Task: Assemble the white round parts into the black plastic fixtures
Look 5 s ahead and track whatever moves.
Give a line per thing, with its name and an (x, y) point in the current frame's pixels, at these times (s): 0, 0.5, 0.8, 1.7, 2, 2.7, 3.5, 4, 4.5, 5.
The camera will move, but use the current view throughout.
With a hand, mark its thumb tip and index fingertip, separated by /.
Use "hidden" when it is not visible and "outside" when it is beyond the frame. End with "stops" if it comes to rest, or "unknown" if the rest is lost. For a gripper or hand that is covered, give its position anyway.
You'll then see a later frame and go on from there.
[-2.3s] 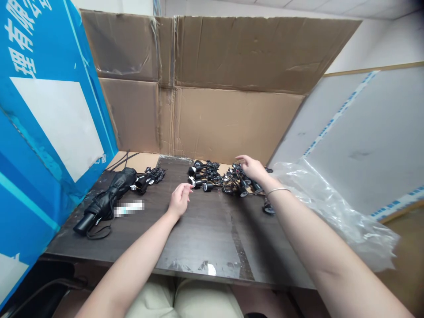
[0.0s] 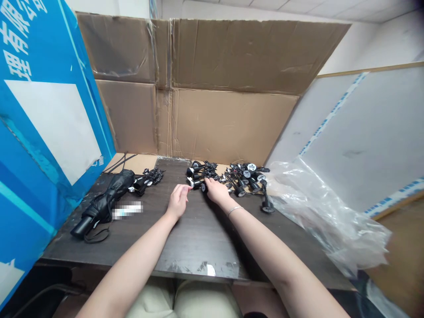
black plastic fixture with white round insert: (204, 187) (219, 175) (205, 175) (194, 188) stops
left hand: (186, 186)/(193, 190) (189, 187)/(193, 190) (187, 187)/(189, 184) (189, 191)/(190, 182) (188, 192)/(191, 182) (191, 189)/(195, 192) (191, 190)/(194, 188) (188, 189)/(192, 182) (191, 189)/(197, 190) (188, 187)/(190, 182)
right hand: (212, 189)/(206, 183) (218, 184)/(215, 172) (200, 184)/(200, 169) (193, 193)/(191, 178) (192, 194)/(191, 178) (197, 187)/(192, 182) (197, 187)/(191, 183) (194, 190)/(190, 184) stops

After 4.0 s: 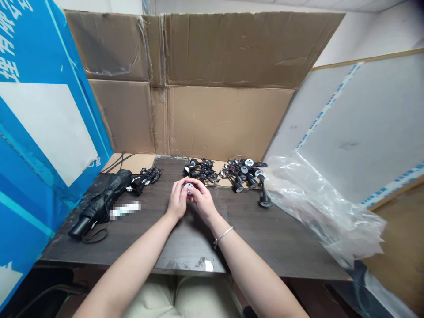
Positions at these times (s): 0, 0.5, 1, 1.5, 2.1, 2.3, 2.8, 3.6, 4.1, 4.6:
left hand: (184, 186)/(188, 179) (186, 187)/(193, 188) (184, 185)/(186, 179) (184, 186)/(187, 182) (186, 187)/(188, 181) (185, 185)/(188, 180) (181, 186)/(191, 183) stops
right hand: (189, 188)/(186, 181) (191, 186)/(187, 178) (189, 185)/(187, 179) (188, 186)/(185, 183) (189, 188)/(187, 182) (189, 187)/(187, 181) (183, 197)/(183, 187) (182, 195)/(184, 183) (186, 193)/(185, 182) (189, 192)/(187, 182)

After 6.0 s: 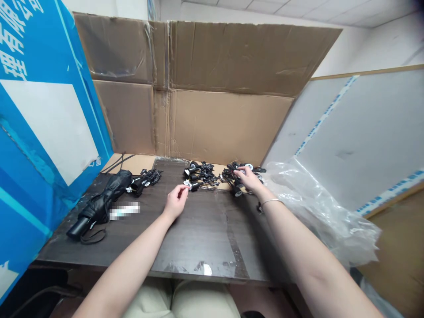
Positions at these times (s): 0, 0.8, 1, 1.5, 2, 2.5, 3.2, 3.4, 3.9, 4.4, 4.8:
black plastic fixture with white round insert: (195, 187) (195, 187) (194, 187) (194, 185) (224, 164) (190, 190) (197, 189) stops
left hand: (187, 190)/(189, 190) (186, 190)/(188, 190) (185, 190)/(188, 190) (185, 190)/(188, 190) (186, 191)/(188, 191) (187, 192)/(187, 182) (189, 196)/(192, 183) stops
right hand: (234, 171)/(237, 169) (210, 182)/(209, 177) (198, 190)/(191, 182) (202, 188)/(194, 182) (221, 170)/(226, 163) (189, 195)/(191, 184) (192, 195)/(197, 182) (192, 195)/(195, 183) stops

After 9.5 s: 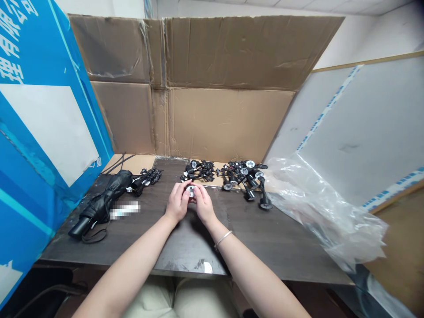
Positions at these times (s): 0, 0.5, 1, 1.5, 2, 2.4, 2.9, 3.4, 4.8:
left hand: (187, 190)/(191, 182) (186, 190)/(190, 181) (186, 191)/(191, 183) (186, 190)/(192, 184) (188, 190)/(192, 185) (188, 188)/(191, 185) (185, 192)/(191, 182) (182, 187)/(188, 181) (180, 186)/(187, 182)
right hand: (195, 188)/(190, 185) (194, 189)/(190, 186) (194, 190)/(189, 186) (195, 190)/(190, 184) (194, 191)/(190, 186) (192, 189)/(189, 186) (197, 190)/(191, 186) (188, 194)/(188, 181) (191, 190)/(187, 182)

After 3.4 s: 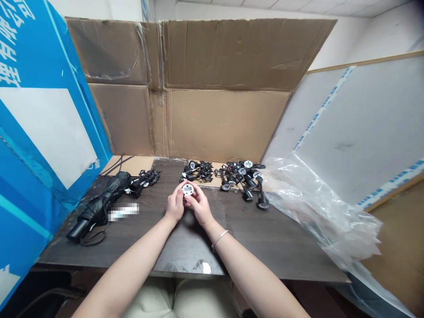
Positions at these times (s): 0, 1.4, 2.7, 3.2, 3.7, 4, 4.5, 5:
black plastic fixture with white round insert: (188, 190) (185, 190) (194, 188) (226, 171) (227, 174) hidden hidden hidden
black plastic fixture with wires: hidden hidden hidden (189, 175) (189, 175) (189, 175) (186, 175) (201, 161)
left hand: (181, 188)/(187, 182) (178, 187)/(185, 183) (182, 186)/(186, 182) (180, 185)/(184, 182) (174, 182)/(180, 183) (175, 183)/(182, 188) stops
right hand: (186, 195)/(187, 182) (190, 191)/(185, 183) (197, 186)/(194, 180) (226, 172)/(225, 167) (228, 179)/(225, 172) (199, 178)/(196, 174) (189, 179)/(186, 177) (200, 164)/(201, 156)

